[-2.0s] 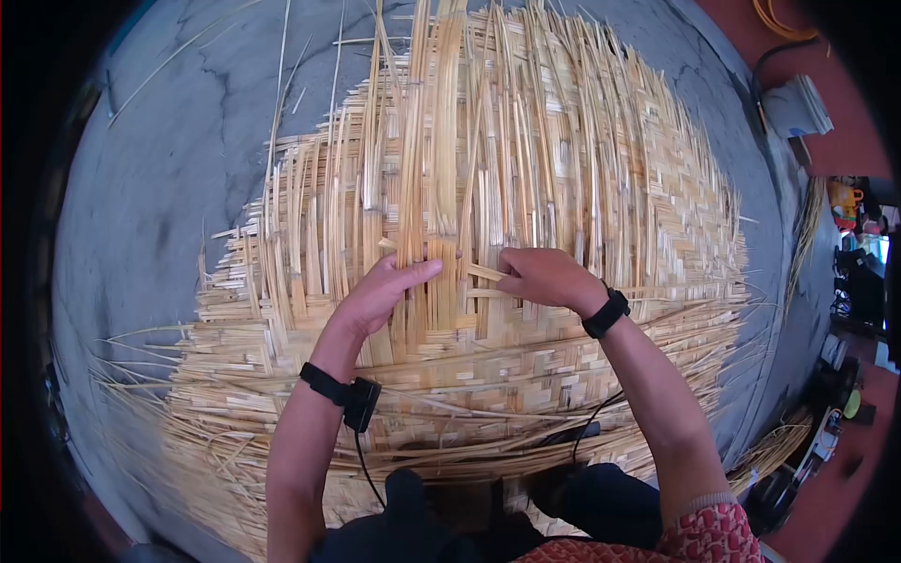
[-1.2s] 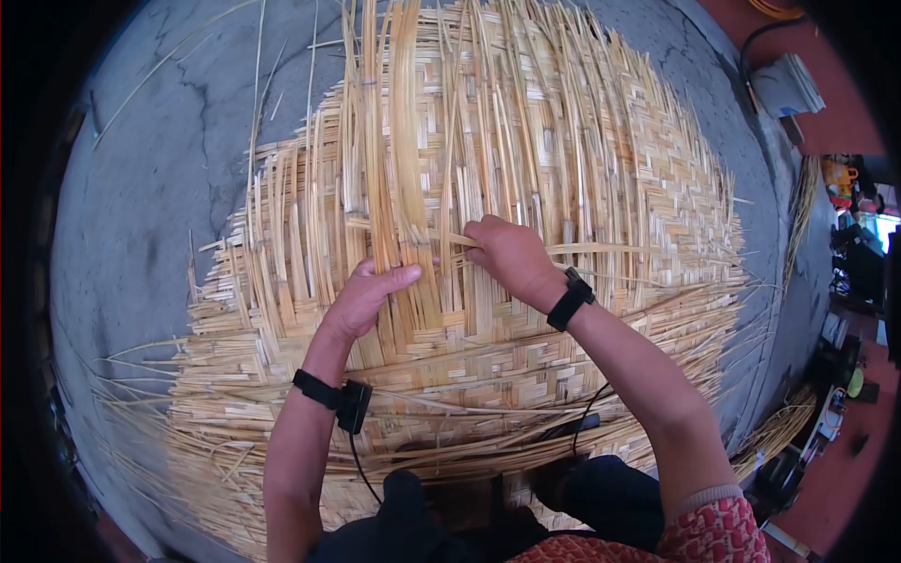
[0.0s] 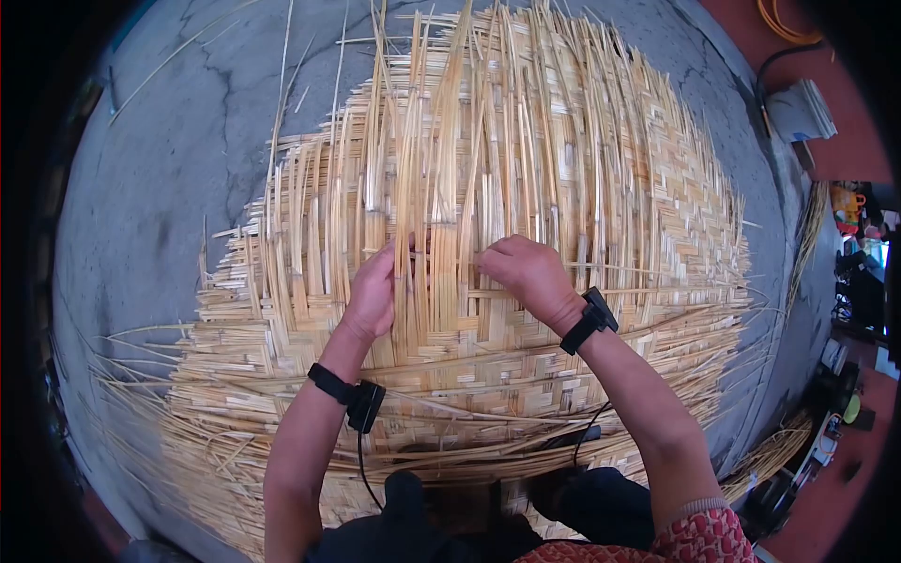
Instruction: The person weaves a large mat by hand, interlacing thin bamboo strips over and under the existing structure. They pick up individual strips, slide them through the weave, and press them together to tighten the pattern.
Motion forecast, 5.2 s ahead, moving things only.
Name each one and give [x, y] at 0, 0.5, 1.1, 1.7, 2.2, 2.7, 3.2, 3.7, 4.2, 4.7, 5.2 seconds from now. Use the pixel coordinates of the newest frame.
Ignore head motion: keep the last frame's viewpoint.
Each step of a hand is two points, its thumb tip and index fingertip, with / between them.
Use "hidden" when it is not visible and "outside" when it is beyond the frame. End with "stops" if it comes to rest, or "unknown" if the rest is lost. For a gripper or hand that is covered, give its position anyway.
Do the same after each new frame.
short flat bamboo strip: [453, 263] [451, 262] [443, 261] [433, 262] [434, 259] [430, 254] [429, 260] [416, 297] hidden hidden hidden
long flat bamboo strip: [580, 290] [580, 290] [580, 290] [580, 290] [580, 290] [580, 290] [580, 290] [586, 294] [599, 295] [674, 325] [643, 309]
left hand: [393, 241]/[421, 235] [399, 249]/[417, 231] [409, 255]/[419, 237] [412, 259]/[414, 236] [415, 254]/[417, 231] [418, 253]/[419, 231] [404, 252]/[407, 236] [368, 311]/[365, 305] [400, 344]/[382, 298] [400, 340]/[381, 297] [280, 504]/[263, 470]
right hand: [488, 269]/[488, 262] [493, 270]/[495, 263] [505, 269]/[507, 263] [494, 274]/[495, 273] [489, 270]/[496, 267] [483, 267]/[489, 261] [478, 276]/[490, 271] [492, 296]/[493, 292] [523, 310]/[530, 308] [633, 363]/[637, 351] [613, 324]/[612, 321]

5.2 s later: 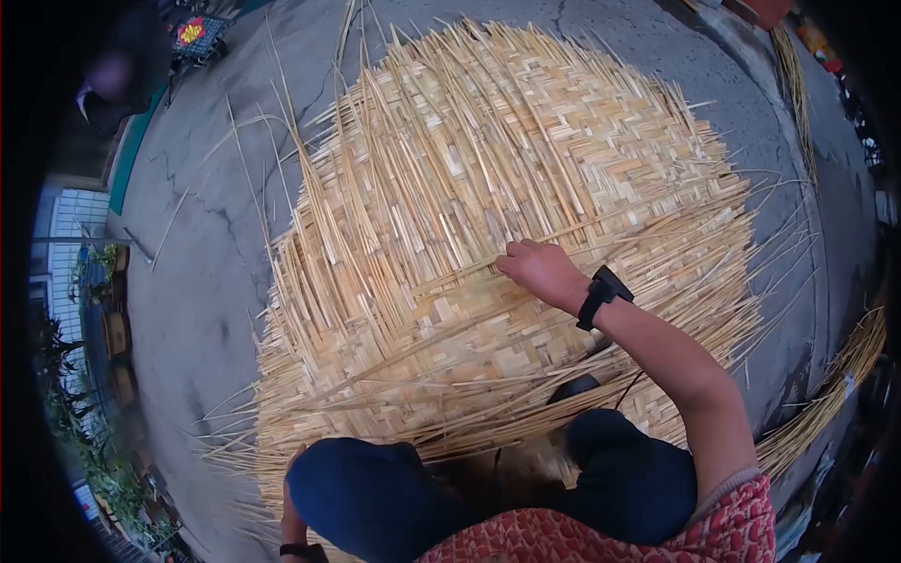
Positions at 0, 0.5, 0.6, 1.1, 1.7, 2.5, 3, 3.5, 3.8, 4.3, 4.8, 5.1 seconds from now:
long flat bamboo strip: [524, 246] [530, 248] [529, 248] [543, 237] [525, 247] stops
folded bamboo strip: hidden hidden hidden hidden [566, 110] [406, 279] [407, 294] [419, 305] [416, 305] [414, 294] [380, 289] [368, 257]
right hand: [513, 271]/[511, 268] [518, 263]/[530, 262] [517, 262]/[530, 261] [521, 260]/[525, 257] [598, 175]/[600, 175] [530, 316]/[536, 310] [539, 327]/[540, 313] [543, 316]/[544, 310] [538, 293]/[543, 289] [500, 317]/[505, 315] [422, 265]/[425, 268] [396, 239]/[394, 239]

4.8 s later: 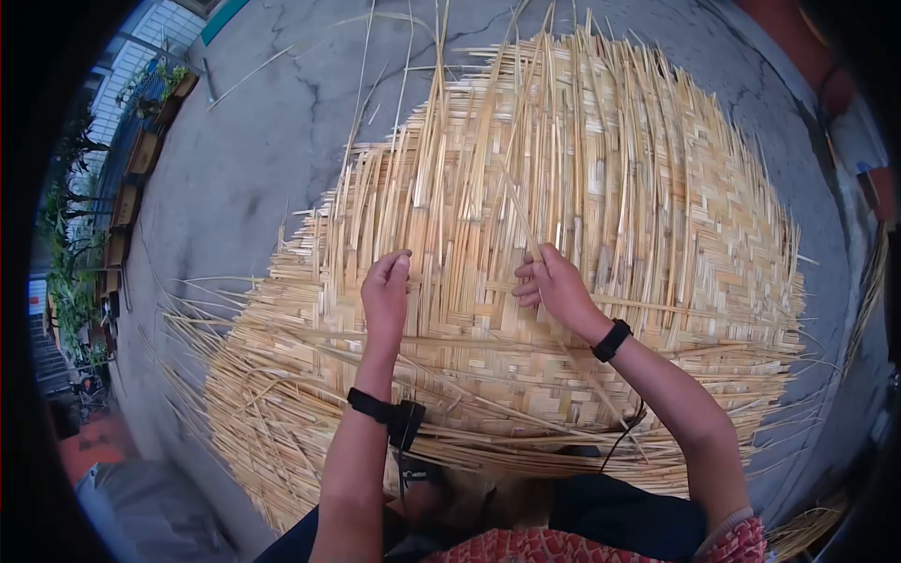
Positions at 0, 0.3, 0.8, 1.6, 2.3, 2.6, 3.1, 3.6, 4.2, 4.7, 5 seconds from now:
long flat bamboo strip: [608, 300] [608, 300] [608, 300] [596, 302] [610, 300] [598, 310] [607, 322] hidden hidden [626, 318] [684, 324]
folded bamboo strip: [465, 267] [463, 222] [448, 244] [453, 284] hidden hidden hidden hidden hidden hidden hidden
left hand: [407, 258]/[411, 252] [437, 217]/[435, 220] [399, 234]/[418, 230] [427, 287]/[421, 274] [564, 300]/[566, 287] [568, 305]/[572, 297] [449, 240]/[471, 237] [464, 230]/[487, 243] [480, 242]/[490, 261] [452, 319]/[425, 275] [507, 326]/[477, 269]
right hand: [526, 270]/[523, 273] [505, 222]/[499, 220] [490, 244]/[500, 247] [584, 317]/[580, 301] [597, 328]/[608, 300] [573, 372]/[566, 362] [593, 307]/[588, 296] [540, 209]/[531, 216] [544, 322]/[543, 273] [707, 311]/[708, 269] [824, 338]/[820, 320]

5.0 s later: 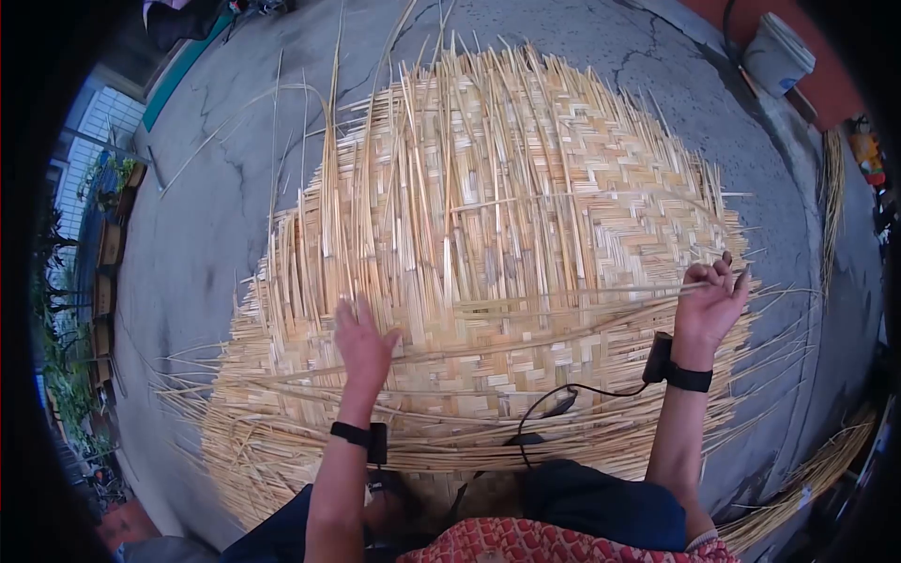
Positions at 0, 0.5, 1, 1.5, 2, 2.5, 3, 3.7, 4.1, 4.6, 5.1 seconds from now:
long flat bamboo strip: [598, 297] hidden hidden hidden [616, 292] hidden hidden hidden hidden hidden hidden
left hand: [409, 338]/[371, 296] [424, 286]/[441, 290] [439, 274]/[448, 279] [449, 318]/[422, 297] [503, 335]/[462, 290] [525, 307]/[523, 300] [505, 304]/[499, 300] [491, 293]/[481, 273] [542, 276]/[547, 282] [556, 271]/[561, 279] [601, 279]/[598, 271]
right hand: [740, 262]/[727, 246] [496, 266]/[495, 260] [473, 297]/[479, 285] [501, 294]/[512, 246] [720, 257]/[713, 249] [546, 253]/[537, 254] [528, 257]/[525, 253] [565, 287]/[564, 270] [577, 258]/[570, 248] [572, 294]/[576, 287] [620, 263]/[618, 254]

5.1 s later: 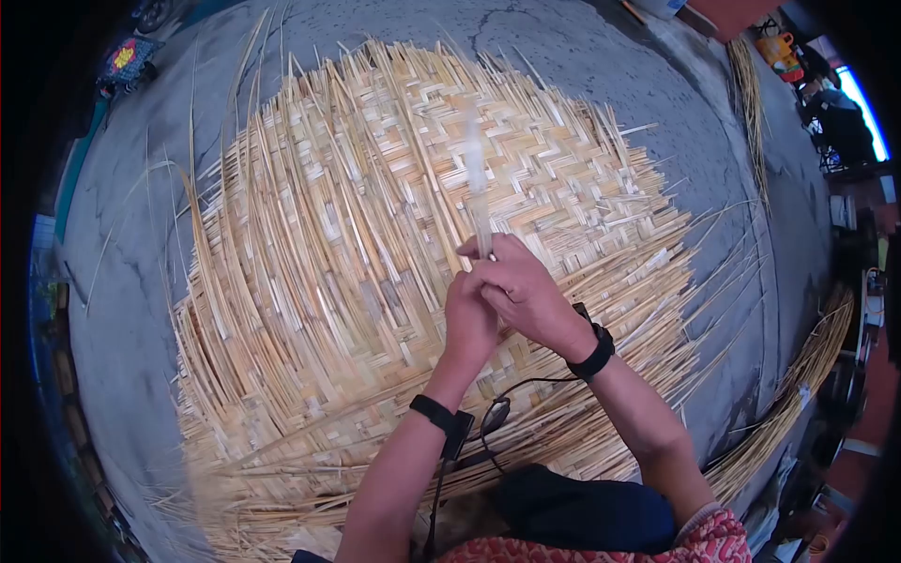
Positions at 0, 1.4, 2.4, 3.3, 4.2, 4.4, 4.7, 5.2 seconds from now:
left hand: [487, 282]/[484, 274] [415, 330]/[409, 307] [458, 348]/[455, 329] [458, 353]/[456, 336] [457, 354]/[456, 329] [448, 369]/[434, 337] [363, 391]/[314, 373] [356, 405]/[314, 383]
right hand: [495, 266]/[489, 258] [497, 271]/[499, 267] [501, 279]/[496, 275] [497, 291]/[501, 286] [522, 287]/[519, 275] [475, 340]/[467, 298] [471, 351]/[464, 305] [443, 420]/[426, 412]

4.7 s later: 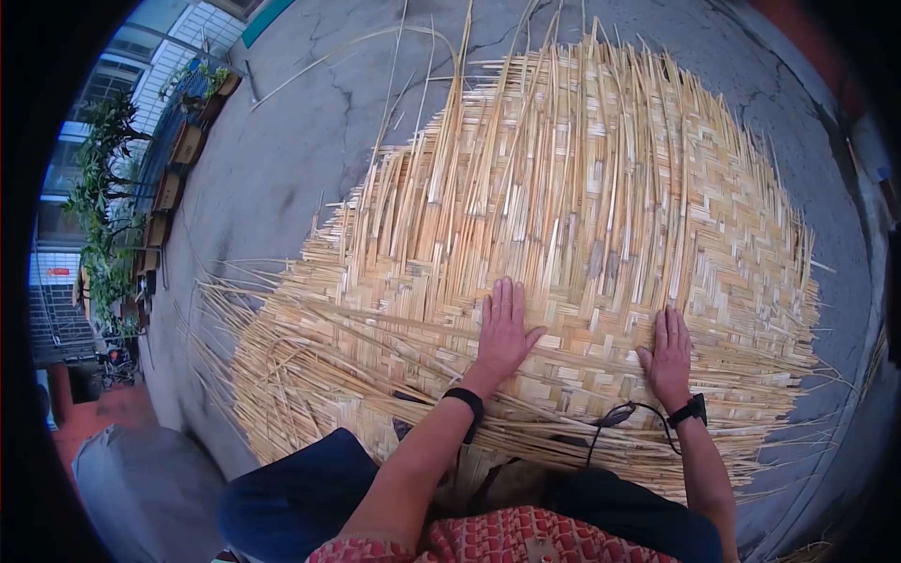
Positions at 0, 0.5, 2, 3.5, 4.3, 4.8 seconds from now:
thin tan bamboo strip: hidden hidden [568, 314] [510, 311] [545, 321] [545, 321]
thin pale bamboo strip: hidden hidden hidden [451, 370] [529, 285] [563, 296]
left hand: [541, 325]/[513, 283] [527, 332]/[505, 291] [587, 320]/[579, 313] [474, 374]/[476, 371] [540, 336]/[544, 328] [582, 349]/[575, 342]
right hand: [642, 351]/[664, 312] [596, 390]/[591, 374] [622, 384]/[622, 382] [628, 375]/[628, 360] [579, 389]/[575, 390] [597, 386]/[589, 388]

